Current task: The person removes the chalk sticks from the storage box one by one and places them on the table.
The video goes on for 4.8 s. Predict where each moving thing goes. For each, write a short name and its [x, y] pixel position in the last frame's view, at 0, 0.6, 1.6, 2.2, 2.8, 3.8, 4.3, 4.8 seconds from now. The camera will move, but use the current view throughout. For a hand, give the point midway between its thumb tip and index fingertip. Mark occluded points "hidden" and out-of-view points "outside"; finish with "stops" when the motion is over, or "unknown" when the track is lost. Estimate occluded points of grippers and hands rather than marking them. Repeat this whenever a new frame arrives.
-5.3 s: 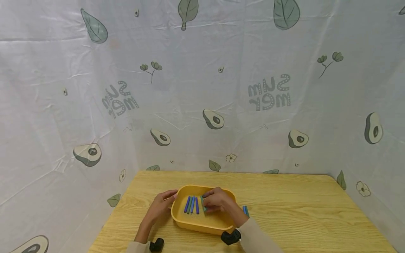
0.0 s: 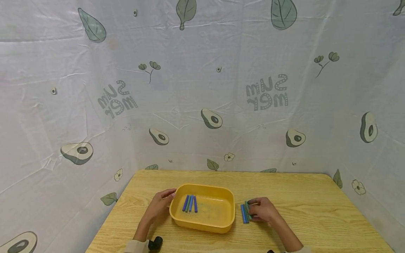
right hand: [252, 206] [252, 208] [248, 199] [242, 193] [236, 190] [222, 191] [217, 193] [211, 195]

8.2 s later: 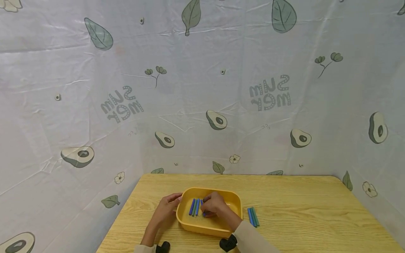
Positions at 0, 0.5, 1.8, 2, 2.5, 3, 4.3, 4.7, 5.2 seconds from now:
dark blue chalk stick: [203, 208] [205, 208] [215, 201] [216, 200] [221, 198] [228, 195] [241, 199] [245, 201] [250, 203]
right hand: [206, 206] [207, 206] [217, 199] [219, 198] [224, 196] [230, 193] [244, 196] [249, 198] [253, 200]

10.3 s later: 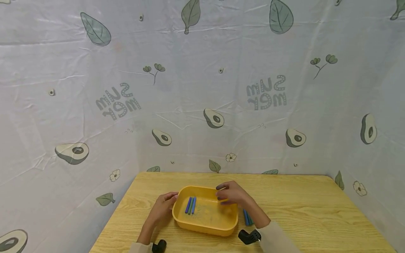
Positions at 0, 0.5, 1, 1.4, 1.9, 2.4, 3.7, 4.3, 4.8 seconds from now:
right hand: [220, 192] [215, 194] [211, 195] [207, 196] [202, 197] [199, 200] [199, 204] [201, 202] [203, 199]

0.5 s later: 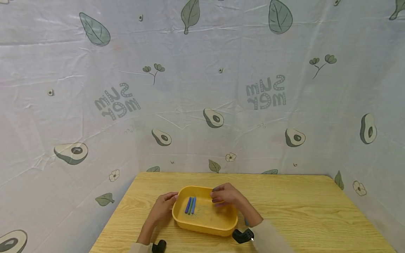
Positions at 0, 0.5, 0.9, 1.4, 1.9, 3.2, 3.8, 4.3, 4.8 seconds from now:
light blue chalk stick: [194, 205] [194, 205] [194, 205] [194, 205] [194, 205] [196, 206] [199, 204] [200, 201] [201, 199]
right hand: [215, 194] [210, 195] [207, 197] [202, 197] [198, 200] [199, 204] [201, 202] [202, 199] [205, 196]

